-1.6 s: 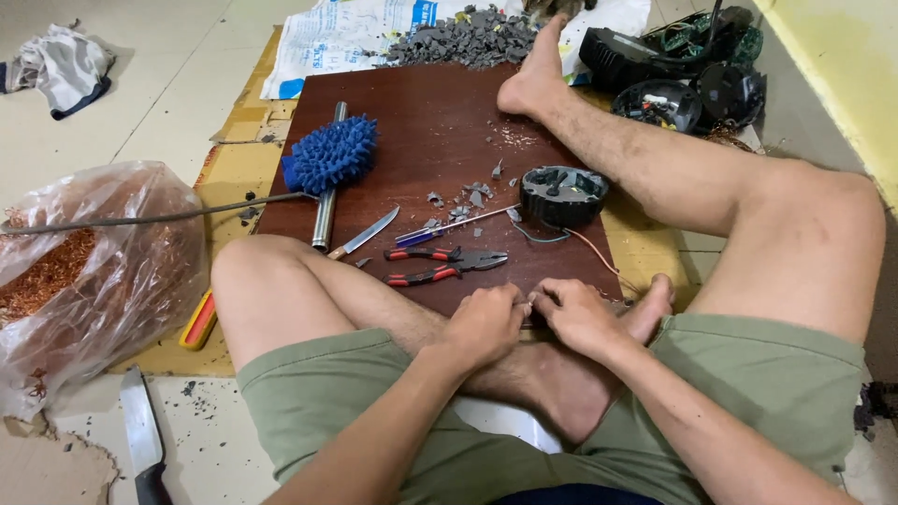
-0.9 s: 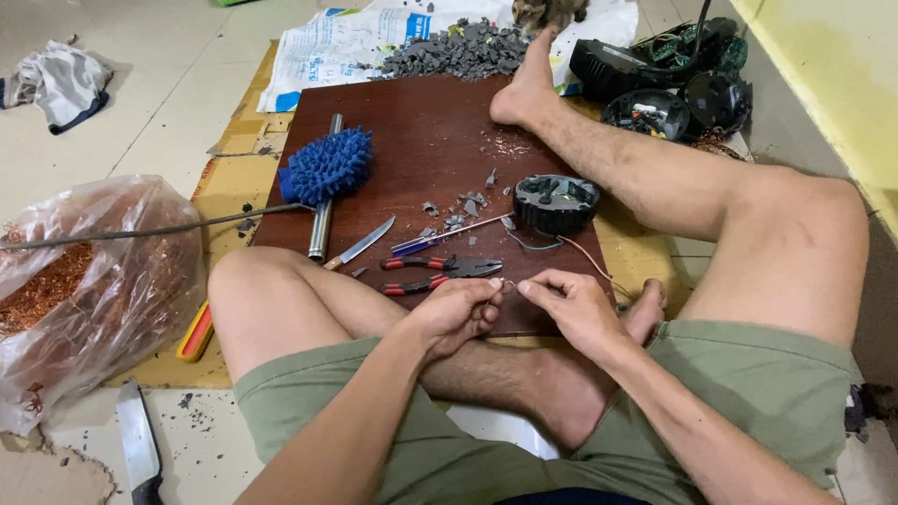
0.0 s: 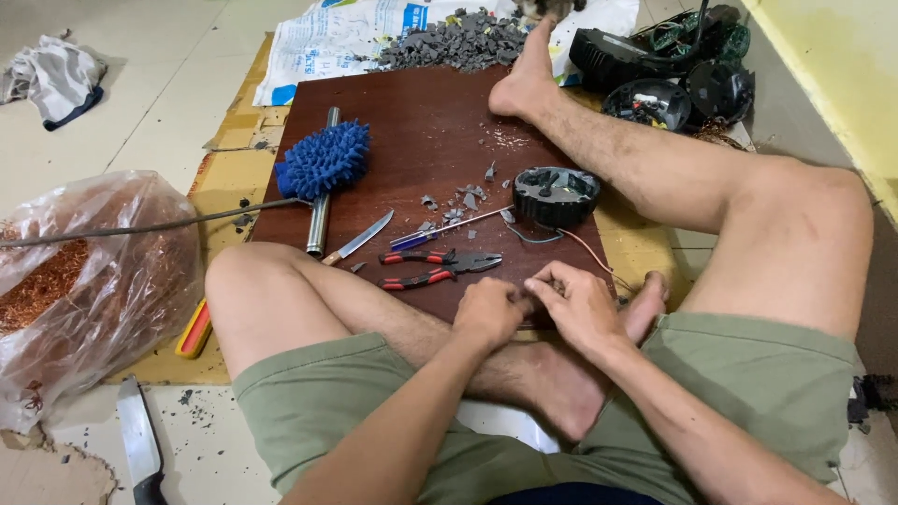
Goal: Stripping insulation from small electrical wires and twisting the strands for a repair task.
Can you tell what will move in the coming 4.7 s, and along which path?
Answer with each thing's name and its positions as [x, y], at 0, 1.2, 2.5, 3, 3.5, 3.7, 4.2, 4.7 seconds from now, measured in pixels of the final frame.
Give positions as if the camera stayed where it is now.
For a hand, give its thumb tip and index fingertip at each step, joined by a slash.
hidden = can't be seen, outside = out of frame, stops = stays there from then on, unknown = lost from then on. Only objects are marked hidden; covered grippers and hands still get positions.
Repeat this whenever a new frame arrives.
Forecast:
left hand: [524, 306]/[521, 311] [511, 293]/[516, 282] [505, 291]/[509, 279] [498, 287]/[502, 275] [499, 287]/[499, 274] [502, 283]/[498, 273] [508, 293]/[510, 279] [500, 285]/[499, 282]
right hand: [534, 288]/[530, 288] [526, 287]/[523, 308] [522, 285]/[516, 278] [518, 283]/[510, 282] [521, 293]/[514, 284] [534, 274]/[528, 273] [519, 284]/[510, 282] [518, 292]/[516, 300]

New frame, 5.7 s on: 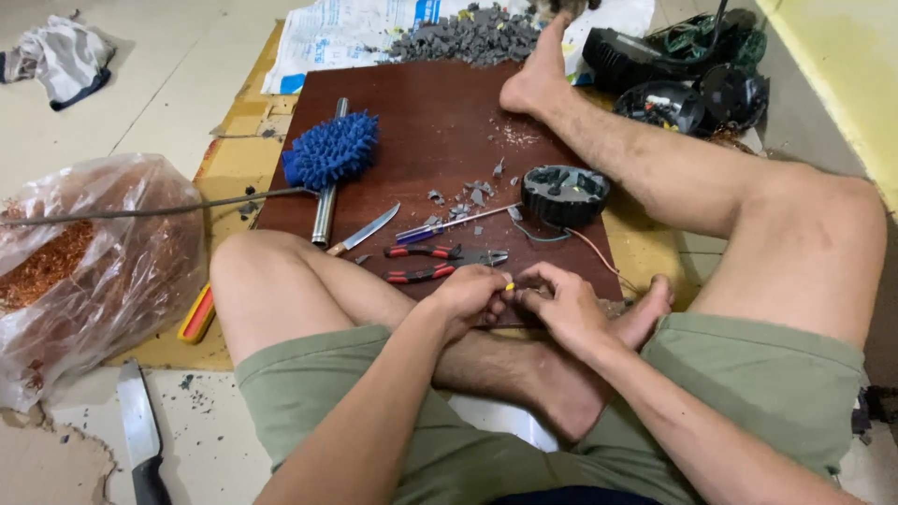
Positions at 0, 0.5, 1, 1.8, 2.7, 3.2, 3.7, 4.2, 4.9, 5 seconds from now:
thin copper wire with small yellow piece: [511, 286] [509, 286] [511, 288] [518, 286] [521, 292] [519, 279] [520, 276] [516, 272] [497, 266] [499, 266]
left hand: [506, 281]/[511, 284] [507, 276]/[503, 274] [506, 286]/[493, 267] [513, 288]/[500, 272] [513, 298]/[517, 297] [512, 288]/[520, 279] [503, 273]/[516, 266] [507, 276]/[515, 266] [486, 269]/[488, 256] [492, 270]/[491, 256]
right hand: [521, 299]/[515, 284] [518, 293]/[512, 282] [521, 297]/[526, 303] [527, 294]/[534, 288] [530, 294]/[527, 296] [531, 288]/[522, 293] [536, 283]/[526, 292] [538, 280]/[527, 283] [522, 316]/[515, 322] [524, 309]/[514, 314]

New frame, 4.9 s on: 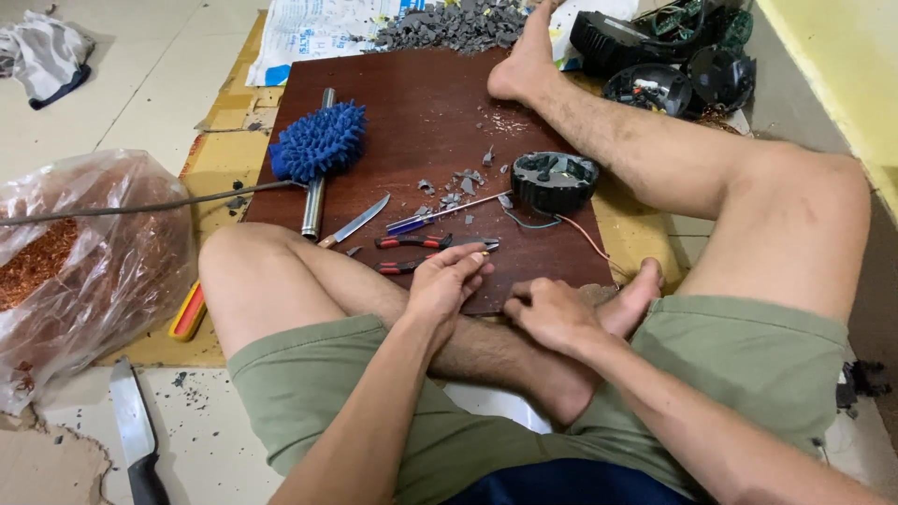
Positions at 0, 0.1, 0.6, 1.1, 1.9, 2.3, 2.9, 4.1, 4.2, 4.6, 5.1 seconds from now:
thin copper wire with small yellow piece: [488, 255] [490, 255] [488, 257] [498, 278] [509, 276] [503, 270] [523, 285] [540, 247] [520, 244] [504, 259] [505, 263]
left hand: [477, 259]/[479, 246] [483, 260]/[482, 246] [481, 263]/[481, 249] [501, 285]/[498, 269] [507, 290]/[506, 273] [499, 276]/[502, 266] [502, 271]/[504, 273] [494, 260]/[494, 258] [496, 251]/[498, 254] [488, 259]/[491, 249] [498, 264]/[491, 256]
right hand: [514, 304]/[507, 311] [516, 297]/[506, 303] [523, 290]/[529, 249] [501, 281]/[506, 282] [516, 273]/[507, 288] [515, 286]/[515, 252] [550, 203]/[552, 203] [575, 193]/[576, 193] [561, 196]/[555, 197] [556, 231]/[548, 233] [520, 248]/[519, 239]

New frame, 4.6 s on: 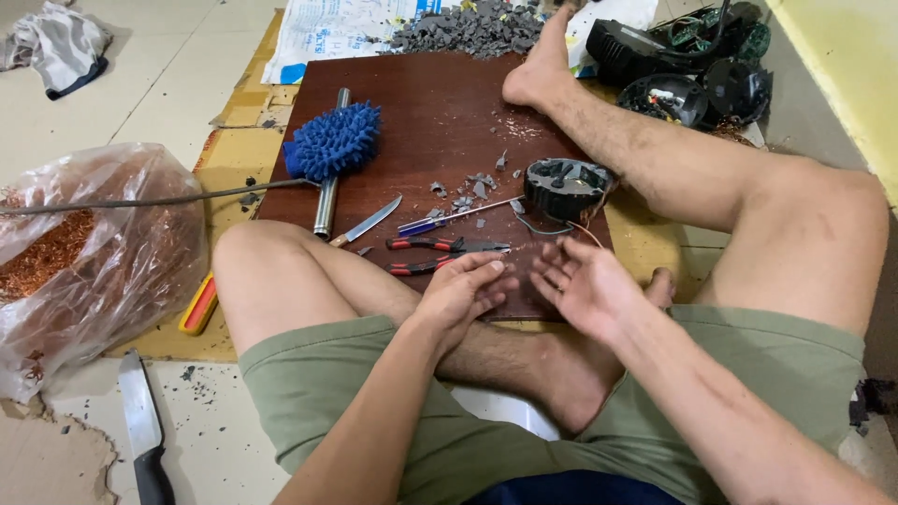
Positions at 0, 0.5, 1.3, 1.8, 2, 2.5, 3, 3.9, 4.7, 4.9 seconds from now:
left hand: [498, 264]/[501, 253] [508, 269]/[500, 260] [518, 290]/[515, 279] [509, 281]/[507, 274] [499, 271]/[502, 269] [511, 276]/[513, 272] [513, 280]/[516, 278] [507, 273]/[502, 270] [519, 277]/[519, 283] [520, 276]/[522, 280]
right hand: [567, 238]/[559, 240] [531, 253]/[530, 245] [531, 267]/[529, 279] [528, 289]/[532, 293] [527, 297]/[530, 296] [527, 254]/[528, 258] [546, 262]/[543, 263] [520, 274]/[526, 299] [519, 256]/[524, 258] [522, 255]/[530, 261]

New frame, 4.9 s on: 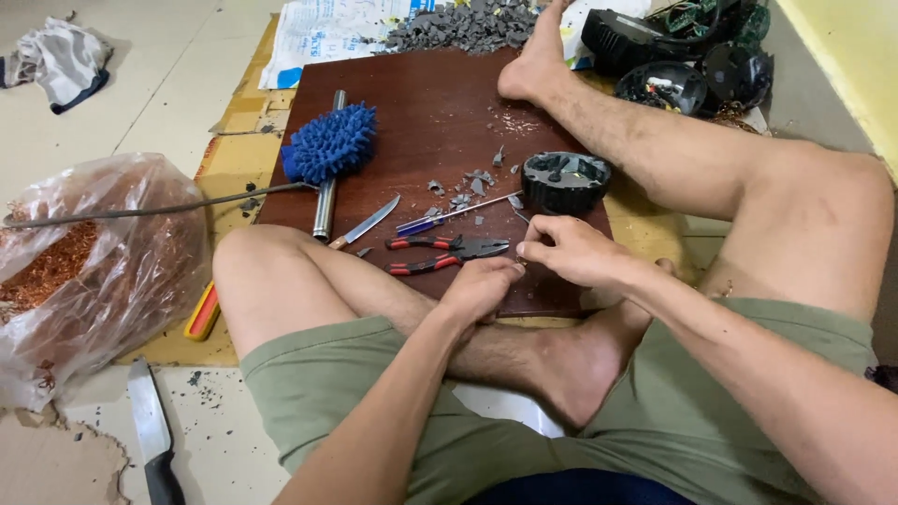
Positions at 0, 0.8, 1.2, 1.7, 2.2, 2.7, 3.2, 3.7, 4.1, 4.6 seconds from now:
left hand: [521, 271]/[524, 275] [518, 273]/[520, 289] [520, 260]/[524, 269] [516, 272]/[517, 291] [488, 249]/[505, 264] [511, 267]/[517, 286] [493, 259]/[499, 274] [502, 263]/[509, 272] [504, 270]/[507, 269] [507, 267]/[504, 259]
right hand: [523, 250]/[531, 255] [538, 249]/[536, 259] [539, 253]/[546, 269] [540, 245]/[546, 261] [547, 286]/[561, 303] [540, 248]/[533, 261] [545, 262]/[545, 276] [520, 258]/[520, 270] [521, 268]/[525, 262] [524, 268]/[526, 266]

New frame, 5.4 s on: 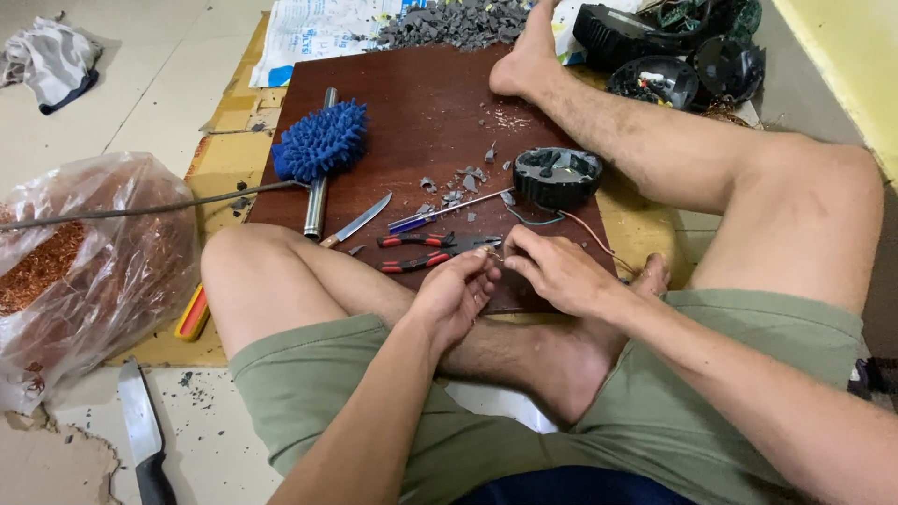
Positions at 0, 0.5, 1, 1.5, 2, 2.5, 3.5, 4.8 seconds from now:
thin copper wire with small yellow piece: [495, 254] [502, 255] [508, 265] [510, 276] [506, 272] [507, 276] [508, 284] [499, 274]
left hand: [482, 252]/[488, 251] [490, 255]/[489, 258] [502, 261]/[494, 259] [509, 290]/[504, 283] [505, 284]/[502, 279] [505, 280]/[499, 276] [504, 295]/[499, 287] [484, 267]/[501, 283]
right hand: [512, 263]/[513, 258] [523, 257]/[525, 253] [526, 269]/[525, 266] [533, 272]/[533, 264] [521, 277]/[539, 288] [521, 278]/[540, 304] [523, 291]/[535, 297] [513, 282]/[524, 296]

